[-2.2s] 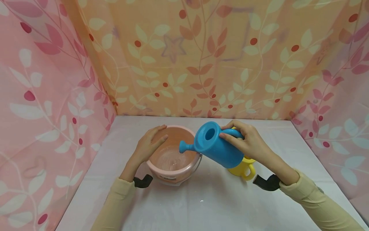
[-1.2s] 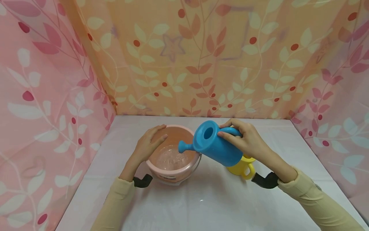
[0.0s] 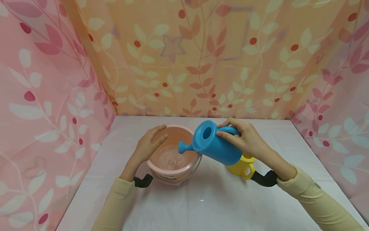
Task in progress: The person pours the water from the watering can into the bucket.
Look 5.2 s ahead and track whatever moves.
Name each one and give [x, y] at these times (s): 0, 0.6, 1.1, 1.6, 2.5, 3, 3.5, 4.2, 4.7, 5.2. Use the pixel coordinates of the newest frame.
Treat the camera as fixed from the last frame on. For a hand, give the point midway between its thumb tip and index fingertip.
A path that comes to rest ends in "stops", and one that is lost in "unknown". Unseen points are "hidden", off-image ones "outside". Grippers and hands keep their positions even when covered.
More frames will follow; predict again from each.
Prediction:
right hand: [219, 133] [218, 132] [217, 132] [215, 132] [212, 132] [211, 131] [212, 130] [215, 129] [218, 129] [221, 128]

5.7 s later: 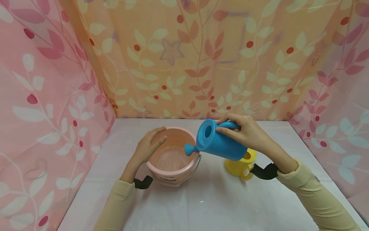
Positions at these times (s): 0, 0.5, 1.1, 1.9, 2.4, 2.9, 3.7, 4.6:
blue watering can: [221, 141] [221, 139] [223, 139] [222, 137] [221, 135] [219, 133] [213, 130] [210, 130]
right hand: [218, 129] [217, 127] [218, 126] [216, 125] [214, 124] [210, 121] [200, 121] [194, 122]

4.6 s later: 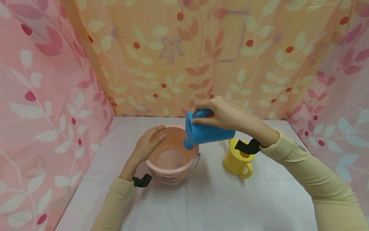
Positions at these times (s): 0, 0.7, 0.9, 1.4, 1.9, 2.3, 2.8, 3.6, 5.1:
blue watering can: [210, 128] [209, 129] [209, 129] [209, 127] [211, 125] [213, 125] [221, 124] [226, 128] [240, 134]
right hand: [194, 121] [192, 123] [192, 123] [192, 120] [195, 118] [199, 117] [210, 115] [222, 116] [252, 121]

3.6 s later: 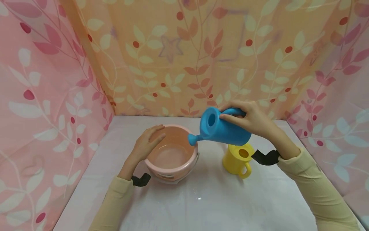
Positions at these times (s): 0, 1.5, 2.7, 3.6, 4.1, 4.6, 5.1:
blue watering can: [225, 127] [239, 134] [256, 129] [268, 127] [270, 127] stops
right hand: [221, 115] [251, 121] [278, 124] [292, 126] [293, 127] [290, 130] [284, 132]

